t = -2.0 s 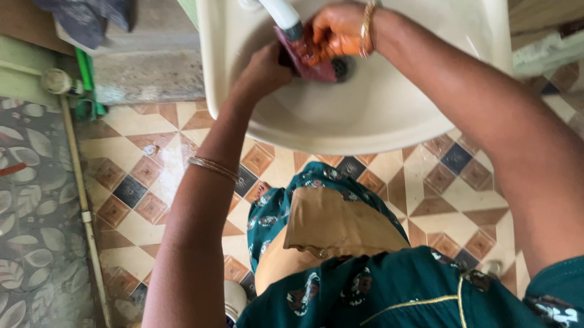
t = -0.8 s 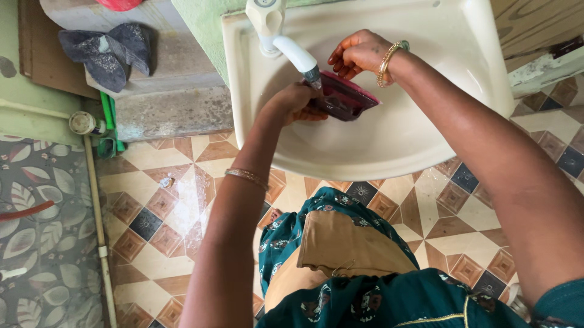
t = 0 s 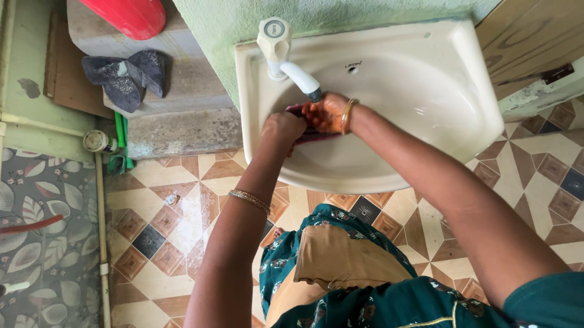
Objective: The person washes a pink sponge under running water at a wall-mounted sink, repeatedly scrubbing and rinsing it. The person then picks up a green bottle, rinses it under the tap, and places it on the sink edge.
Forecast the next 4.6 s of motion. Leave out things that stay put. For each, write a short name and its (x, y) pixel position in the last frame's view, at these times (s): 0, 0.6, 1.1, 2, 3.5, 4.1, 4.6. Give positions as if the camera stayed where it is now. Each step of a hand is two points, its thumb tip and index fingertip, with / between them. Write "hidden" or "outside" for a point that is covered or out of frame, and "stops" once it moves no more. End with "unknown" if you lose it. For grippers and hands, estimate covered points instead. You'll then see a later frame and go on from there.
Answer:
pink scrub sponge with dark handle: (308, 126) (352, 143) (328, 142) (262, 102) (252, 12) (248, 17) (248, 17)
left hand: (296, 121)/(296, 137) (339, 132)/(320, 132) (321, 156)/(337, 127) (243, 104)/(238, 95) (262, 58)/(264, 62) (288, 97)/(293, 84) (292, 72)/(290, 55)
right hand: (313, 108)/(310, 110) (292, 14)/(282, 17) (328, 96)/(323, 100) (336, 14)/(323, 13) (330, 18)/(322, 17) (328, 102)/(329, 106) (377, 49)/(372, 55)

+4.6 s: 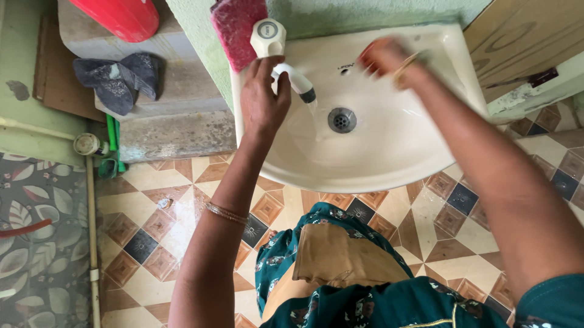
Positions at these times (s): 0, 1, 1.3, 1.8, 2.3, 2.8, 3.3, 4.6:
left hand: (282, 75)/(280, 59) (291, 92)/(295, 99) (279, 102)/(280, 102) (270, 96)/(283, 95) (282, 87)/(303, 91) (308, 99)/(322, 103) (324, 103)/(333, 111) (238, 78)/(244, 71)
right hand: (367, 54)/(362, 60) (426, 40)/(420, 48) (425, 43)/(418, 55) (292, 109)/(292, 114) (390, 103)/(388, 106) (338, 114)/(344, 115) (466, 55)/(459, 55) (337, 104)/(335, 105)

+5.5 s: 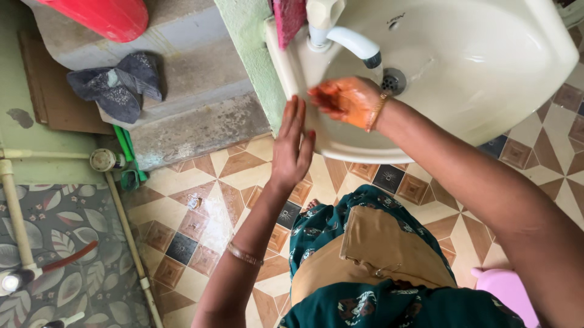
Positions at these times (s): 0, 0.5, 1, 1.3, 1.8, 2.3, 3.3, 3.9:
left hand: (310, 132)/(299, 98) (295, 87)/(280, 75) (285, 67)/(282, 58) (285, 58)/(267, 48) (324, 119)/(323, 89) (345, 84)/(346, 71) (362, 61)/(367, 77) (345, 59)/(344, 53)
right hand: (332, 84)/(323, 87) (380, 72)/(371, 77) (298, 65)/(284, 61) (367, 84)/(361, 86) (388, 135)/(389, 142) (358, 69)/(360, 69) outside (352, 88)/(357, 100)

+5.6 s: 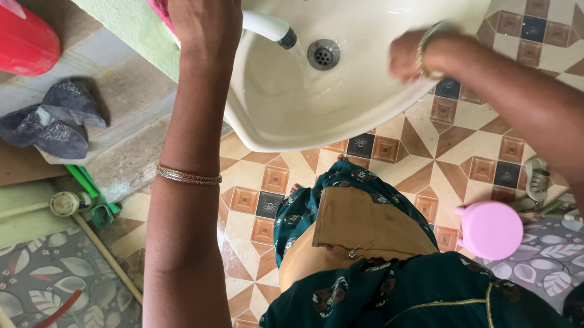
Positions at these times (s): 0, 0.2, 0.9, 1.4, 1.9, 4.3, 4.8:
right hand: (397, 72)/(406, 78) (336, 45)/(332, 59) (418, 40)/(428, 46) outside (281, 89)/(281, 98) (278, 101)/(281, 105) (270, 69)/(266, 75)

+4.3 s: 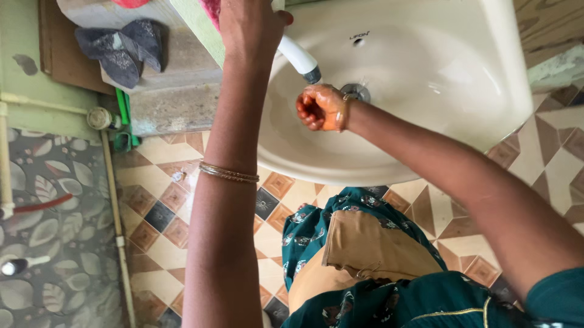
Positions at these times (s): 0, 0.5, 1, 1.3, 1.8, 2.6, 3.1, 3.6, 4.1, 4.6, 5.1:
left hand: (287, 14)/(269, 4) outside/(287, 2) outside outside (284, 12)/outside (293, 47)/(281, 32) (315, 68)/(326, 58) (335, 70)/(341, 70) (354, 79)/(336, 95) outside outside
right hand: (302, 103)/(302, 107) (308, 72)/(302, 77) (458, 84)/(467, 89) (309, 83)/(308, 94) outside (335, 71)/(343, 73) (341, 39)/(336, 49) (355, 21)/(346, 29) (332, 63)/(332, 68) (334, 37)/(332, 43) (351, 34)/(342, 32)

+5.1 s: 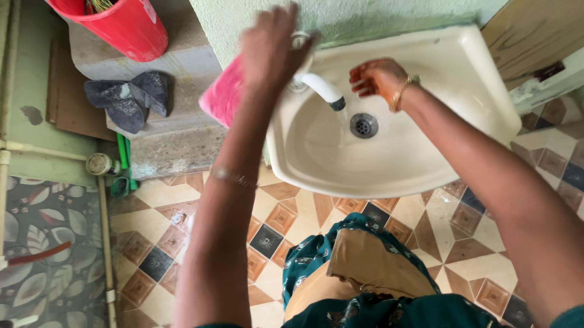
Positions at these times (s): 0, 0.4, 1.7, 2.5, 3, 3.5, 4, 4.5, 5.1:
pink scrub sponge with dark handle: (224, 93) (224, 93) (224, 93) (224, 93) (224, 93) (224, 93) (224, 93) (218, 213) (231, 190)
left hand: (304, 45)/(280, 27) (269, 110)/(262, 97) (246, 256)/(242, 248) outside (195, 324)/(196, 319) (209, 302)/(211, 297) (222, 275)/(223, 272) (241, 277)/(242, 276) (233, 278)/(234, 276)
right hand: (361, 75)/(353, 73) (371, 100)/(362, 101) (405, 104)/(403, 104) unknown

